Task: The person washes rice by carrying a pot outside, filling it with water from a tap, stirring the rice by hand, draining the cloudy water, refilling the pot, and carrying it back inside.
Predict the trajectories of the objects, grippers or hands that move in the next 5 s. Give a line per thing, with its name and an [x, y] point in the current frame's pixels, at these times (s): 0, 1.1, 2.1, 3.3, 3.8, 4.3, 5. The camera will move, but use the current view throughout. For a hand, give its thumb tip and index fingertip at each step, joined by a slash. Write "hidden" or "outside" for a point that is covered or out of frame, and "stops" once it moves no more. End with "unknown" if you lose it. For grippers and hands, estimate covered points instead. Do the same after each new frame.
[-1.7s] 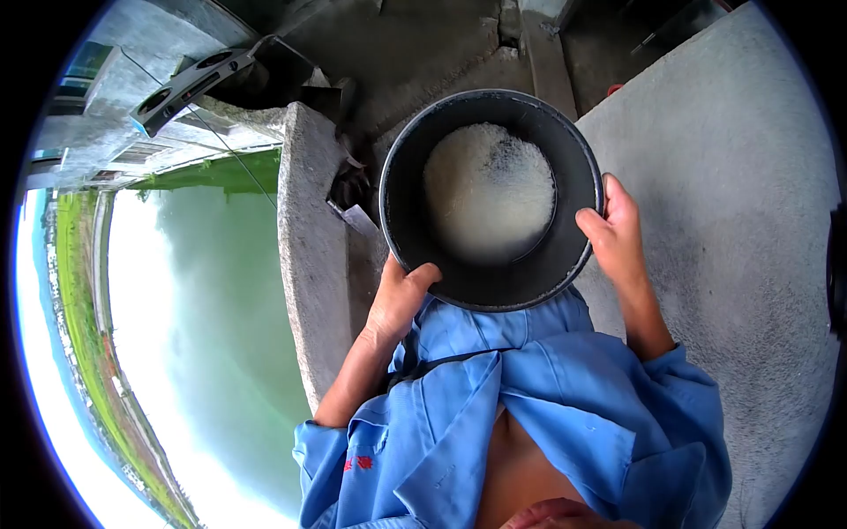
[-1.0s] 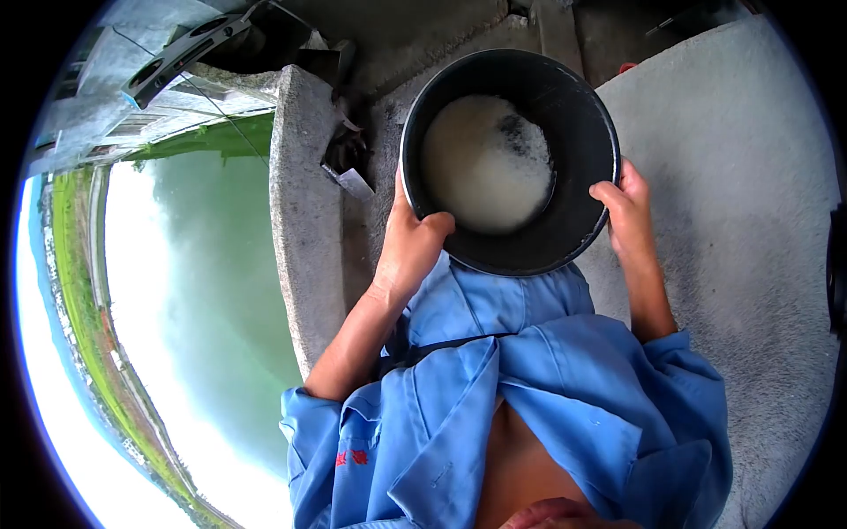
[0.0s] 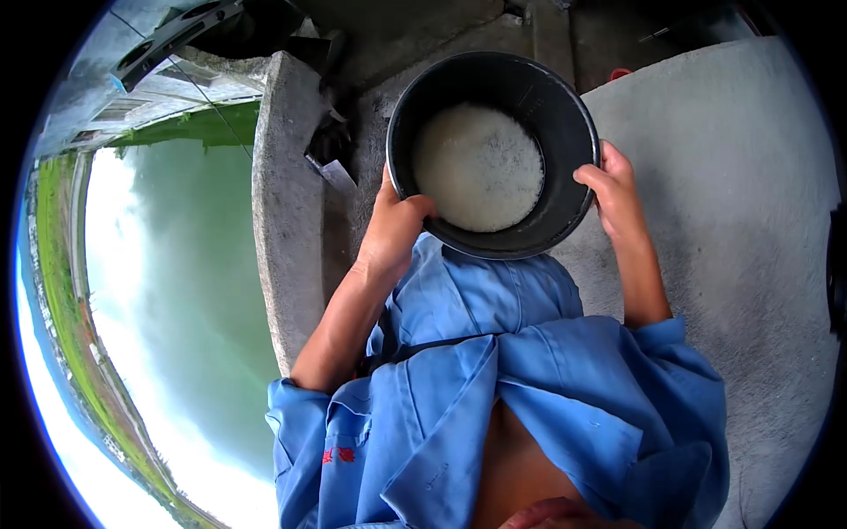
black rice pot: [494, 156] [493, 166] [499, 167] [344, 171] [209, 199] [184, 226] [219, 206]
left hand: [434, 208]/[428, 160] [427, 235]/[402, 165] [443, 209]/[435, 157] [335, 249]/[335, 214] [226, 252]/[232, 221] [215, 278]/[219, 255] [268, 237]/[267, 232]
right hand: [579, 171]/[581, 163] [584, 189]/[585, 174] [574, 188]/[577, 177] [409, 112]/[420, 108] [205, 145]/[199, 147] [157, 181]/[155, 179] [175, 181]/[183, 158]

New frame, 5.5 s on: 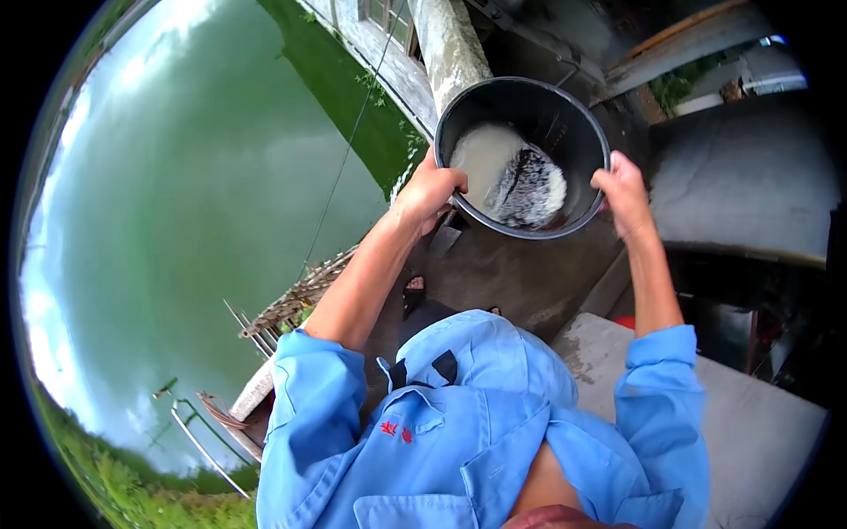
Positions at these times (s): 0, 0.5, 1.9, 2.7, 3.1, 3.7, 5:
black rice pot: [521, 157] [583, 219] [642, 292] [560, 341] [545, 389] [538, 458] [511, 445]
left hand: [465, 186]/[462, 148] [526, 220]/[536, 173] [590, 305]/[598, 276] [496, 329]/[523, 289] [515, 363]/[538, 338] [508, 439]/[530, 422] [490, 430]/[513, 415]
right hand: [595, 176]/[601, 175] [625, 265]/[633, 268] [666, 337]/[676, 341] [576, 402]/[586, 408] [543, 434]/[546, 436] [532, 491]/[534, 494] [534, 524]/[524, 525]

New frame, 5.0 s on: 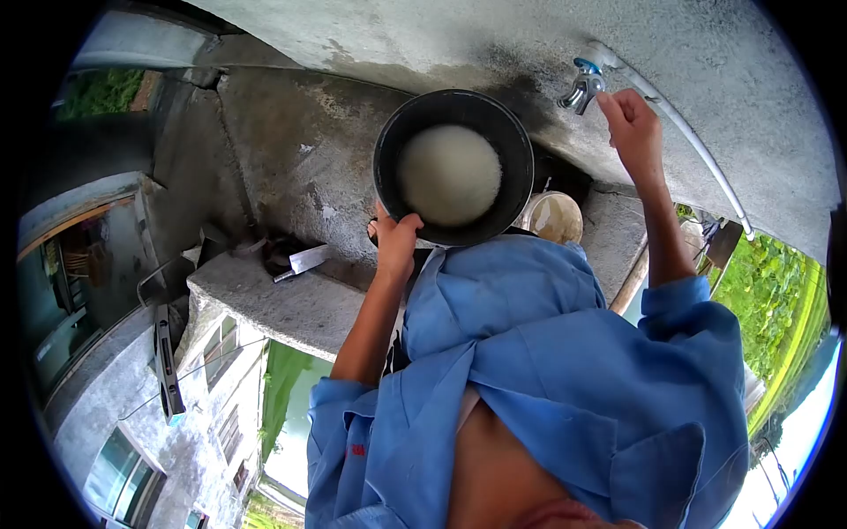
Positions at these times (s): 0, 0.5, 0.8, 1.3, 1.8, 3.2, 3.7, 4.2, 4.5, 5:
black rice pot: [453, 168] [506, 139] [521, 129] [526, 130] [528, 130] [464, 124] [254, 144] [143, 195] [117, 219] [106, 259]
left hand: [417, 225]/[400, 189] [472, 176]/[446, 136] [485, 169]/[462, 131] [485, 164]/[461, 123] [488, 159]/[464, 118] [436, 153]/[402, 131] [256, 194]/[234, 184] [153, 231]/[146, 229] [127, 239]/[124, 243] [110, 264]/[112, 269]
right hand: [599, 98]/[606, 113] [577, 106]/[594, 115] [577, 107]/[591, 116] [582, 113]/[595, 120] [589, 115]/[605, 119] [608, 93]/[596, 124] [383, 119]/[389, 124] [196, 132]/[197, 129] [161, 94]/[165, 93] [96, 192]/[98, 191]

